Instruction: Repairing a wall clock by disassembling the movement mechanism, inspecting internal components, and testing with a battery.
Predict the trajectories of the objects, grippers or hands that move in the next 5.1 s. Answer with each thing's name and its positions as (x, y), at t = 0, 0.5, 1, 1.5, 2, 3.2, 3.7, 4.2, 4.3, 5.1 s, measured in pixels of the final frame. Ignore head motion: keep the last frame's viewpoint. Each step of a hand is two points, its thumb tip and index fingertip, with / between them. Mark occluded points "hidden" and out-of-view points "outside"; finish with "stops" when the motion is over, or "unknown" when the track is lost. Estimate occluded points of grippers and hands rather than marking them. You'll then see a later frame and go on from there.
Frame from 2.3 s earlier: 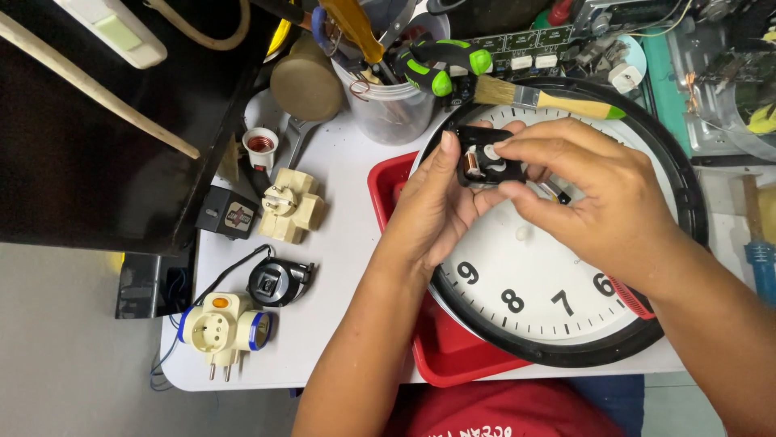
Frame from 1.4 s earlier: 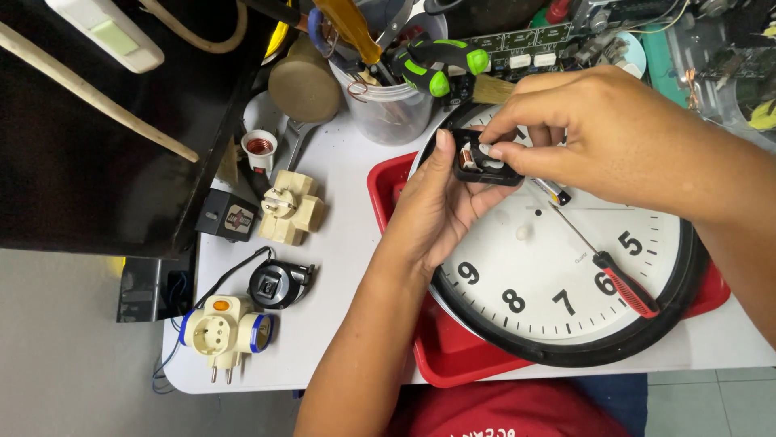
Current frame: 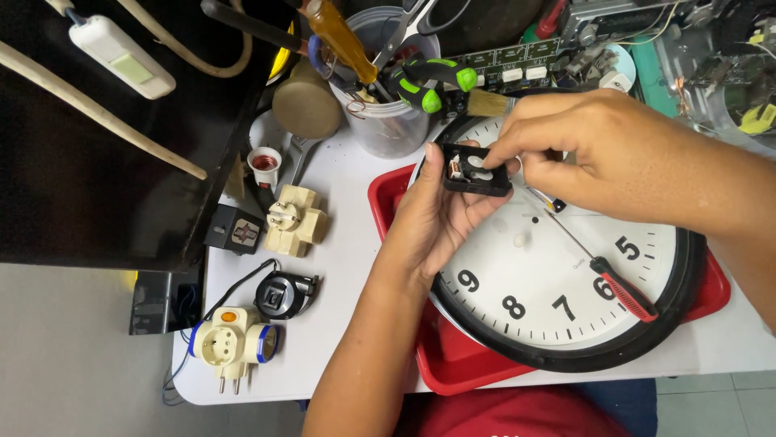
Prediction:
left hand: (436, 145)/(490, 144) (438, 149)/(489, 147) (435, 149)/(484, 147) (436, 151)/(487, 146) (436, 151)/(486, 147) (443, 154)/(488, 148) (443, 153)/(489, 148) (427, 145)/(473, 139) (427, 144)/(474, 139) (438, 146)/(480, 139)
right hand: (527, 156)/(484, 162) (524, 162)/(465, 160) (526, 163)/(482, 159) (542, 177)/(492, 165) (538, 180)/(486, 179) (517, 171)/(478, 156) (527, 168)/(484, 152) (531, 237)/(520, 220) (521, 249)/(514, 230) (523, 192)/(514, 165)

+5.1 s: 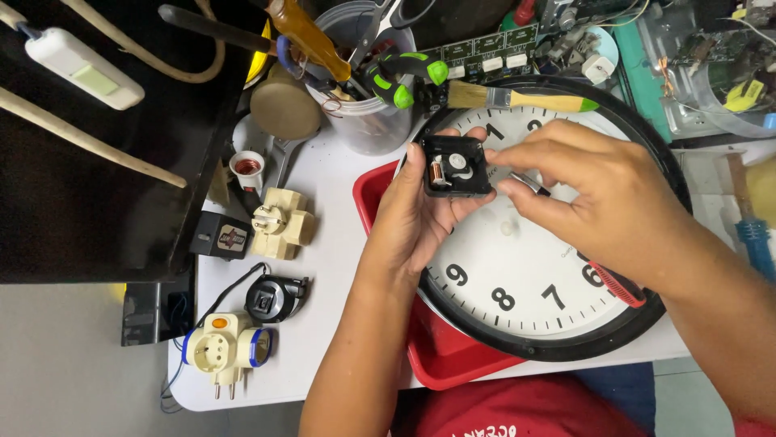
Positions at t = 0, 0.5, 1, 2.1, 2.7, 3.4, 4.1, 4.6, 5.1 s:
small white plastic gear: (457, 160) (464, 164) (525, 131) (537, 161) (547, 179) hidden hidden hidden hidden
left hand: (416, 144)/(460, 134) (423, 149)/(461, 137) (420, 147)/(461, 127) (415, 143)/(463, 133) (413, 142)/(465, 126) (413, 143)/(464, 130) (417, 140)/(467, 120) (424, 143)/(471, 124) (423, 145)/(465, 121)
right hand: (503, 187)/(492, 160) (472, 174)/(456, 152) (529, 148)/(522, 121) (535, 173)/(534, 158) (547, 197)/(546, 175) (518, 204)/(521, 197) (529, 185)/(525, 168) (467, 186)/(470, 166) (470, 180)/(471, 162)

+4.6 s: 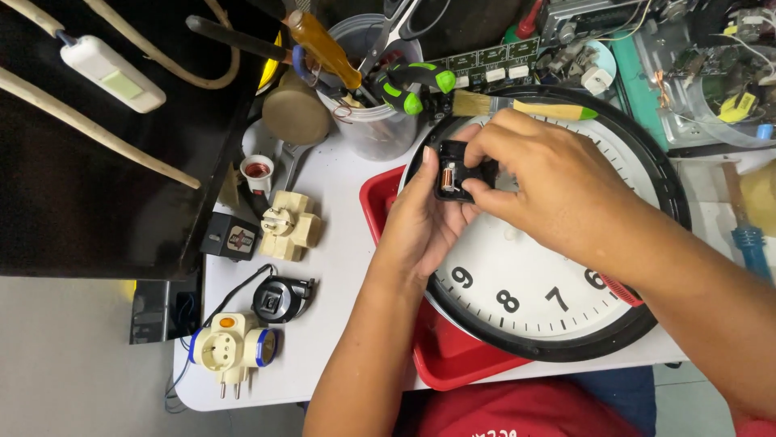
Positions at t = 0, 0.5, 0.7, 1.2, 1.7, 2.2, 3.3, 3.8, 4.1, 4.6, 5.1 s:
copper coil and circuit assembly: (449, 178) (450, 178) (447, 179) (445, 178) (445, 179) (452, 185) (451, 182) (453, 181) (457, 175) (458, 171) (460, 166)
left hand: (431, 149)/(476, 132) (431, 151)/(470, 129) (431, 151)/(471, 129) (428, 151)/(469, 130) (424, 149)/(481, 143) (431, 152)/(481, 143) (433, 153)/(475, 134) (433, 152)/(480, 145) (434, 150)/(477, 143) (434, 150)/(478, 143) (434, 151)/(480, 152)
right hand: (473, 191)/(476, 171) (475, 185)/(477, 168) (470, 187)/(474, 168) (469, 180)/(462, 166) (479, 196)/(451, 176) (475, 197)/(482, 181) (475, 193)/(478, 170) (479, 191)/(478, 167) (487, 183)/(479, 165) (483, 179)/(478, 163) (479, 178)/(476, 156)

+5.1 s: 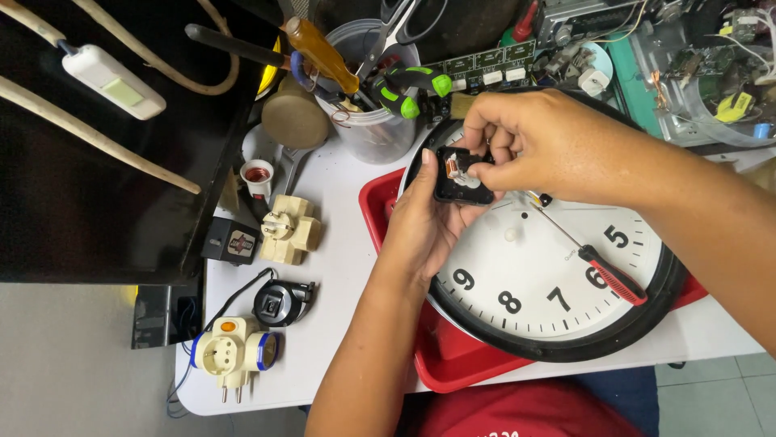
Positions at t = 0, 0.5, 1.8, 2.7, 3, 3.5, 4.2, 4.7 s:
black clock movement housing: (464, 176) (464, 176) (465, 182) (465, 198) (465, 201) (466, 203) (463, 199) (461, 197)
copper coil and circuit assembly: (457, 166) (466, 167) (515, 155) (526, 162) (507, 149) (464, 163) (458, 154) (457, 153)
left hand: (431, 151)/(478, 152) (432, 152)/(477, 145) (434, 155)/(479, 147) (446, 163)/(472, 167) (446, 156)/(473, 173) (447, 157)/(489, 160) (440, 155)/(481, 153) (435, 154)/(478, 150)
right hand: (476, 178)/(473, 156) (487, 172)/(466, 159) (533, 167)/(514, 151) (543, 174)/(524, 153) (522, 162)/(502, 139) (480, 161)/(463, 149) (474, 155)/(457, 137) (481, 206)/(469, 191)

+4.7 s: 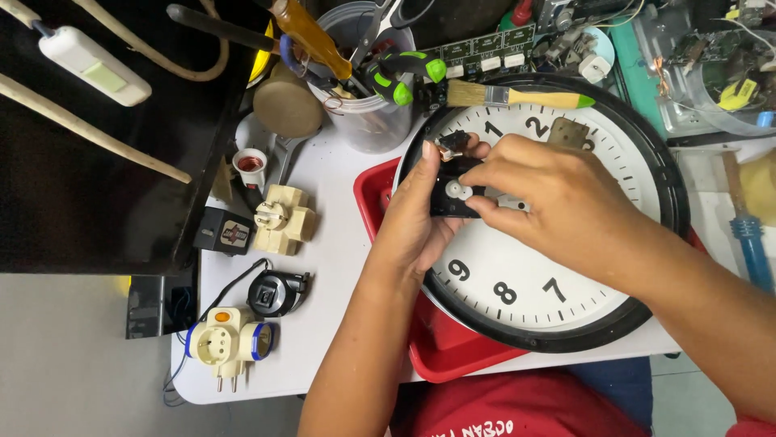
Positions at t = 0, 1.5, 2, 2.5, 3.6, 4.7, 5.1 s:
black clock movement housing: (456, 189) (453, 191) (454, 190) (459, 185) (566, 192) (618, 102) (621, 101)
copper coil and circuit assembly: (452, 144) (450, 144) (450, 143) (449, 141) (542, 131) (510, 46) (507, 44)
left hand: (429, 145)/(474, 141) (429, 143)/(473, 141) (428, 143)/(473, 140) (425, 140)/(469, 142) (511, 128)/(561, 135) (476, 42)/(548, 49) (474, 40)/(550, 51)
right hand: (476, 199)/(463, 183) (469, 195)/(450, 188) (477, 190)/(447, 186) (473, 217)/(477, 176) (603, 219)/(604, 161) (659, 142)/(657, 67) (666, 149)/(662, 66)

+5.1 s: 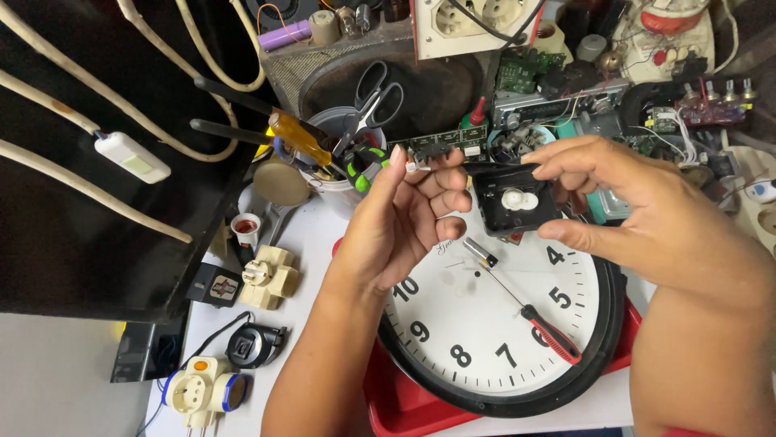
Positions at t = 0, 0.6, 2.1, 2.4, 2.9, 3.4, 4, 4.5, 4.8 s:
black clock movement housing: (514, 198) (506, 196) (494, 197) (494, 196) (485, 207) (446, 239) (438, 238) (425, 233) (421, 232)
copper coil and circuit assembly: (428, 154) (438, 162) (446, 182) (446, 180) (429, 207) (434, 232) (431, 228) (419, 220) (416, 220)
left hand: (401, 152)/(462, 159) (416, 161)/(464, 163) (439, 184)/(438, 183) (440, 184)/(438, 179) (419, 212)/(424, 216) (425, 232)/(429, 242) (421, 229)/(425, 235) (408, 223)/(413, 228) (407, 223)/(412, 227)
right hand: (549, 235)/(538, 175) (538, 234)/(527, 173) (521, 230)/(512, 174) (520, 227)/(513, 172) (504, 236)/(505, 191) (467, 256)/(457, 220) (459, 256)/(449, 206) (491, 262)/(488, 251) (462, 303)/(460, 285)

